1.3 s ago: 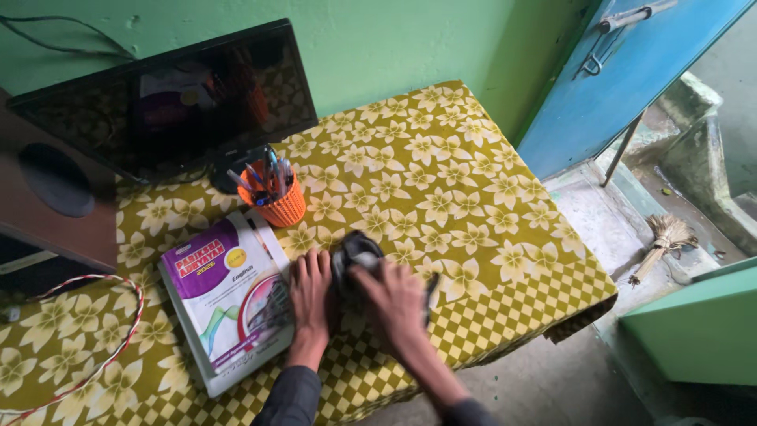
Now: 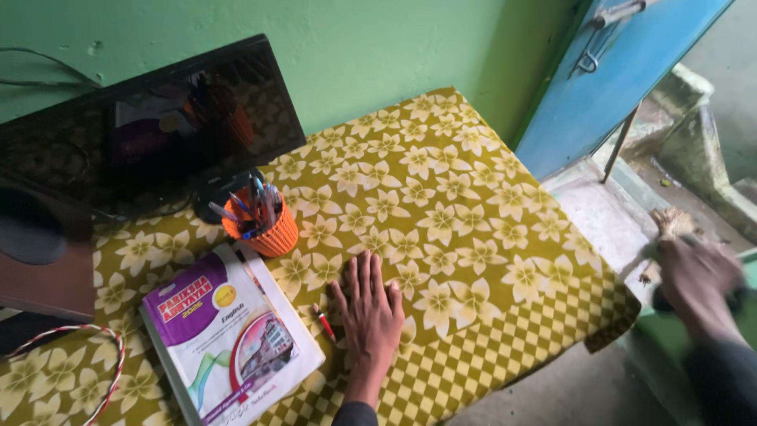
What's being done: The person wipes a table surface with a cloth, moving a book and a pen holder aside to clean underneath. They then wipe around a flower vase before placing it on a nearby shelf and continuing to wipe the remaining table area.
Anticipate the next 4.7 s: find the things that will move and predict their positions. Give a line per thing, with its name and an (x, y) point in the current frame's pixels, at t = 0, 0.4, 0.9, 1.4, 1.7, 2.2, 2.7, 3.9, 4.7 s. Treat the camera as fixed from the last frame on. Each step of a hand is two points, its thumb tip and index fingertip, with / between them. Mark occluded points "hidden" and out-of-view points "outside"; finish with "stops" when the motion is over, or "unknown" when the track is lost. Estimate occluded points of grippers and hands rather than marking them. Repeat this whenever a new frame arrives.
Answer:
dark grey cloth: (680, 279) (470, 241) (717, 278) (423, 228) (363, 187) (479, 131) (437, 200) (380, 249) (380, 249)
orange pen holder with pens: (263, 222) (263, 222) (263, 222) (263, 222) (263, 222) (263, 222) (263, 222) (349, 165) (414, 102)
left hand: (391, 283)/(371, 253) (374, 279)/(360, 254) (384, 280)/(364, 254) (380, 248)/(367, 224) (357, 209)/(342, 191) (354, 189)/(330, 173) (355, 221)/(343, 202) (303, 124)/(312, 135) (390, 69)/(370, 81)
right hand: (657, 255)/(658, 246) (482, 266)/(478, 252) (654, 260)/(654, 234) (428, 232)/(425, 190) (355, 190)/(358, 153) (487, 124)/(479, 109) (430, 187)/(430, 166) (376, 147)/(371, 144) (437, 96)/(433, 99)

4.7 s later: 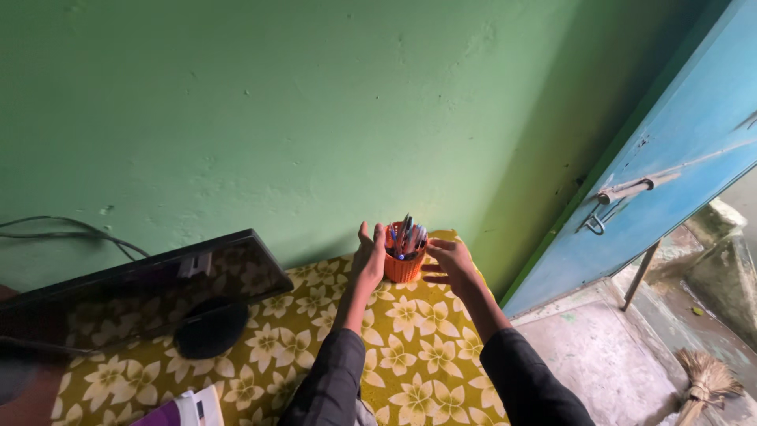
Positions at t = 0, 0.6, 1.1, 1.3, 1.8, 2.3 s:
purple and white book stack: (183, 413) (183, 413) outside outside (252, 395) (466, 364)
left hand: (380, 226)/(363, 224) (277, 360)/(270, 346) outside outside outside/(157, 416) (420, 360)/(400, 349)
right hand: (429, 247)/(427, 244) (321, 344)/(322, 342) outside/(258, 411) outside/(261, 417) (244, 410)/(258, 393) (479, 359)/(491, 336)

